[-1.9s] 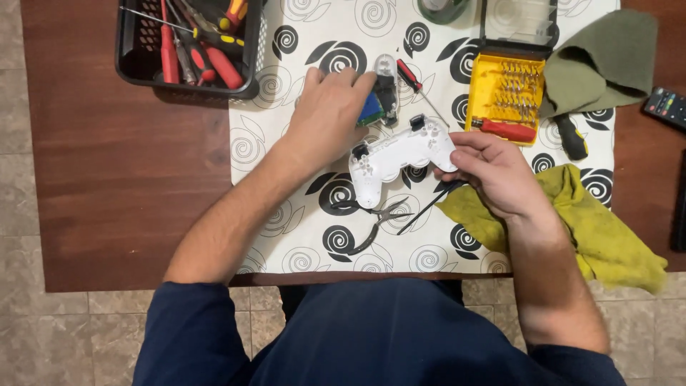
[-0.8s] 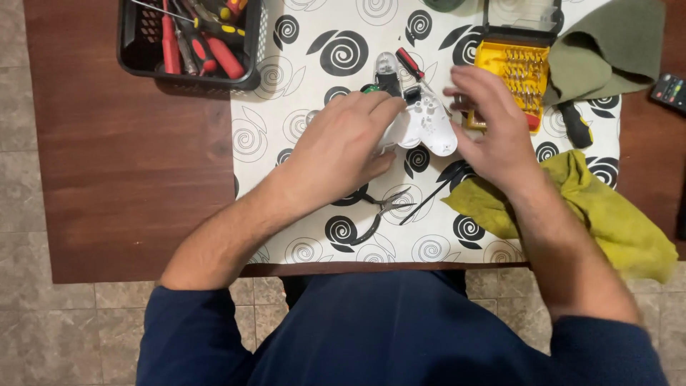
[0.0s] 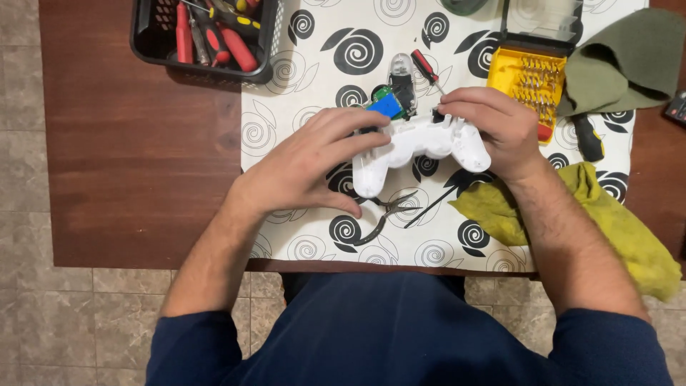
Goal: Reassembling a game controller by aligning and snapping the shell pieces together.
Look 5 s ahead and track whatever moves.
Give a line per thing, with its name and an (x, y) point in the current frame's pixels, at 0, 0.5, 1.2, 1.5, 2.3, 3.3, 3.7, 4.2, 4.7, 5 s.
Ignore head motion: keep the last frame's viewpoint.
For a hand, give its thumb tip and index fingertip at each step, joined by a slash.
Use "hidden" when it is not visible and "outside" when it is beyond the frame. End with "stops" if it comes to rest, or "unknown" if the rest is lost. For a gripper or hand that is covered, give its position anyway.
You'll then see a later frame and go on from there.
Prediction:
white controller back shell: (418, 142) (412, 157) (371, 104) (373, 110) (375, 110) (373, 111) (371, 107) (370, 108) (362, 101) (361, 105)
left hand: (370, 215)/(389, 137) (368, 180)/(373, 161) (348, 146)/(309, 114) (352, 149)/(326, 118) (359, 157)/(340, 135) (361, 141)/(355, 143) (354, 135)/(352, 140) (360, 144)/(350, 145) (359, 145)/(348, 133) (361, 148)/(350, 132)
right hand: (438, 129)/(441, 110) (429, 142)/(428, 136) (416, 100)/(413, 73) (415, 103)/(415, 76) (417, 101)/(416, 76) (414, 123)/(413, 98) (413, 116)/(412, 95) (409, 122)/(415, 102) (356, 149)/(357, 124) (357, 130)/(365, 124)

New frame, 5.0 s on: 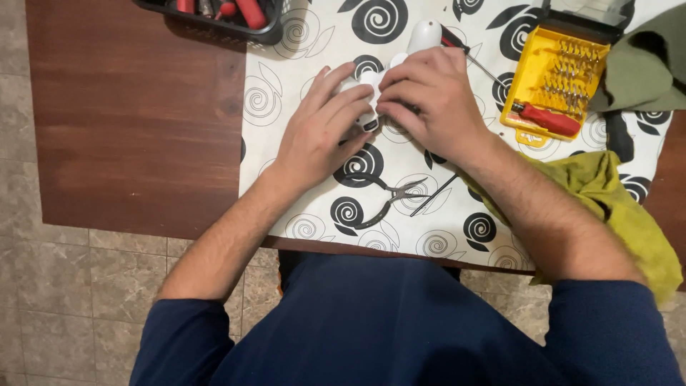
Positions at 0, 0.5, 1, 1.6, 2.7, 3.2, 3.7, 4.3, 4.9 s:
white controller back shell: (381, 79) (387, 74) (386, 81) (392, 110) (403, 106) (400, 105) (403, 98) (395, 103) (385, 131)
white controller front half with circuit board: hidden hidden (393, 123) (417, 124) (432, 101) (428, 102) (428, 105) (424, 108) (422, 109)
left hand: (375, 127)/(366, 109) (362, 109)/(362, 109) (363, 128)/(368, 106) (397, 159)/(398, 96) (398, 139)/(406, 91) (390, 136)/(398, 99) (380, 119)/(382, 98) (374, 115)/(384, 94) (375, 121)/(393, 98)
right hand: (373, 107)/(383, 102) (386, 116)/(382, 101) (389, 107)/(382, 94) (412, 139)/(406, 97) (401, 135)/(414, 97) (404, 137)/(416, 103) (396, 142)/(408, 107) (393, 134)/(401, 99) (389, 143)/(389, 98)

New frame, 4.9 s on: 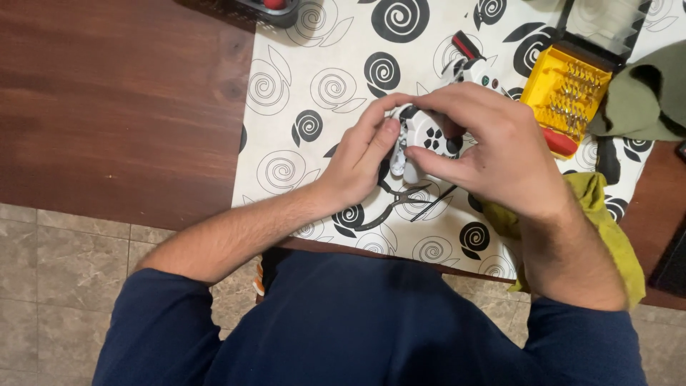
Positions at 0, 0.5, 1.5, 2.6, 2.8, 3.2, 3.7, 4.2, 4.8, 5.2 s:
white controller back shell: (402, 134) (410, 128) (412, 113) (456, 111) (458, 115) (458, 115) (459, 121) (460, 129) (458, 117) (460, 121)
white controller front half with circuit board: (447, 116) (454, 111) (449, 113) (463, 126) (462, 130) (462, 130) (463, 135) (465, 145) stops
left hand: (393, 122)/(410, 99) (403, 136)/(418, 106) (400, 128)/(413, 94) (417, 158)/(411, 88) (417, 159)/(417, 90) (417, 159)/(422, 101) (418, 165)/(427, 116) (421, 174)/(432, 126) (415, 162)/(422, 114) (414, 163)/(425, 115)
right hand: (407, 148)/(414, 101) (413, 163)/(430, 113) (414, 171)/(440, 94) (512, 117)/(499, 68) (511, 122)/(499, 84) (510, 120)/(499, 87) (508, 127)/(490, 94) (513, 144)/(495, 102) (502, 153)/(489, 92) (515, 163)/(508, 109)

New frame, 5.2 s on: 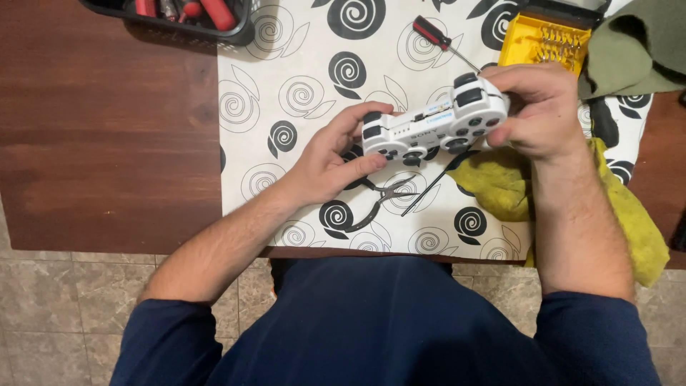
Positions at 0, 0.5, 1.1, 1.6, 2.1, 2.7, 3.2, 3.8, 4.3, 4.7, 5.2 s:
white controller back shell: (426, 110) (441, 115) (432, 114) (420, 123) (421, 119) (420, 118) (428, 125) (412, 142) stops
white controller front half with circuit board: (434, 130) (432, 140) (426, 139) (421, 145) (421, 140) (421, 140) (443, 131) (429, 142) (431, 144) (428, 145) (426, 148)
left hand: (384, 159)/(388, 110) (410, 163)/(415, 111) (398, 150)/(405, 118) (413, 151)/(413, 110) (416, 147)/(411, 106) (415, 148)/(411, 106) (429, 145)/(422, 108) (405, 119)/(406, 87) (403, 120)/(405, 89) (403, 121)/(405, 91) (404, 124)/(407, 94)
right hand: (491, 144)/(476, 89) (448, 171)/(450, 109) (442, 168)/(448, 119) (438, 165)/(438, 111) (422, 162)/(428, 106) (428, 151)/(427, 108) (447, 102)/(446, 60) (422, 109)/(418, 77) (423, 111)/(420, 81) (422, 112)/(424, 81) (418, 115)/(421, 85)

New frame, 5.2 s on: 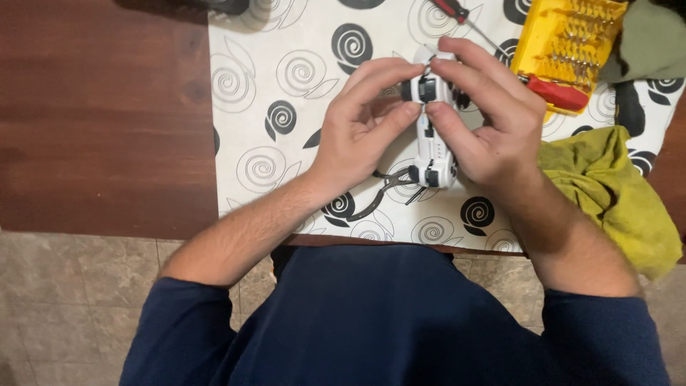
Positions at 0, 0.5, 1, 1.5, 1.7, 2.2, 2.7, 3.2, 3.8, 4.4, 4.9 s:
white controller back shell: (422, 129) (427, 133) (427, 132) (422, 134) (422, 135) (428, 127) (425, 126) (425, 118) (434, 115) (433, 110) (376, 104)
white controller front half with circuit board: (438, 134) (446, 132) (448, 131) (442, 133) (439, 136) (445, 130) (442, 129) (442, 121) (450, 115) (450, 111) (403, 66)
left hand: (415, 106)/(420, 73) (418, 107)/(420, 72) (417, 105)/(418, 71) (415, 103)/(418, 72) (415, 104)/(420, 72) (416, 108)/(415, 69) (407, 96)/(410, 79) (411, 102)/(405, 70) (425, 111)/(424, 94) (427, 105)/(430, 94) (402, 66)/(405, 63)
right hand: (431, 96)/(437, 62) (436, 94)/(432, 56) (438, 90)/(432, 56) (436, 95)/(433, 61) (431, 98)/(429, 66) (436, 93)/(439, 58) (432, 92)/(436, 56) (433, 81)/(435, 43) (461, 65)/(446, 39) (454, 59)/(477, 42) (405, 161)/(421, 80)

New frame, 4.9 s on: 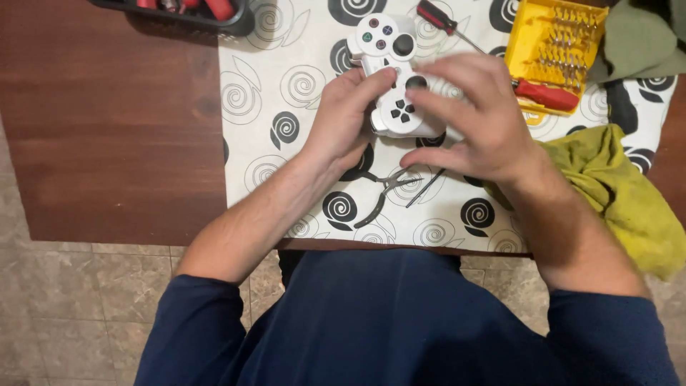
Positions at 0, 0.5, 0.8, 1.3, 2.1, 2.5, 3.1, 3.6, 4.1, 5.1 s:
white controller back shell: (372, 113) (374, 120) (394, 76) (439, 115) (425, 116) (417, 107) (418, 106) (414, 116) (419, 93) (441, 111)
white controller front half with circuit board: (396, 77) (387, 68) (410, 57) (436, 95) (427, 98) (417, 89) (418, 90) (414, 102) (420, 73) (436, 86)
left hand: (394, 77)/(398, 74) (387, 65)/(388, 74) (383, 84)/(395, 94) (393, 88)/(416, 76) (424, 113)/(421, 84) (399, 99)/(401, 84) (393, 117)/(394, 79) (403, 119)/(414, 84) (405, 116)/(384, 69) (426, 131)/(401, 83)
right hand: (400, 164)/(410, 87) (406, 119)/(392, 97) (429, 90)/(442, 64) (424, 111)/(446, 69) (424, 101)/(439, 78) (412, 114)/(437, 78) (426, 106)/(438, 80) (411, 115)/(420, 83) (446, 95)/(453, 61) (431, 96)/(465, 66)

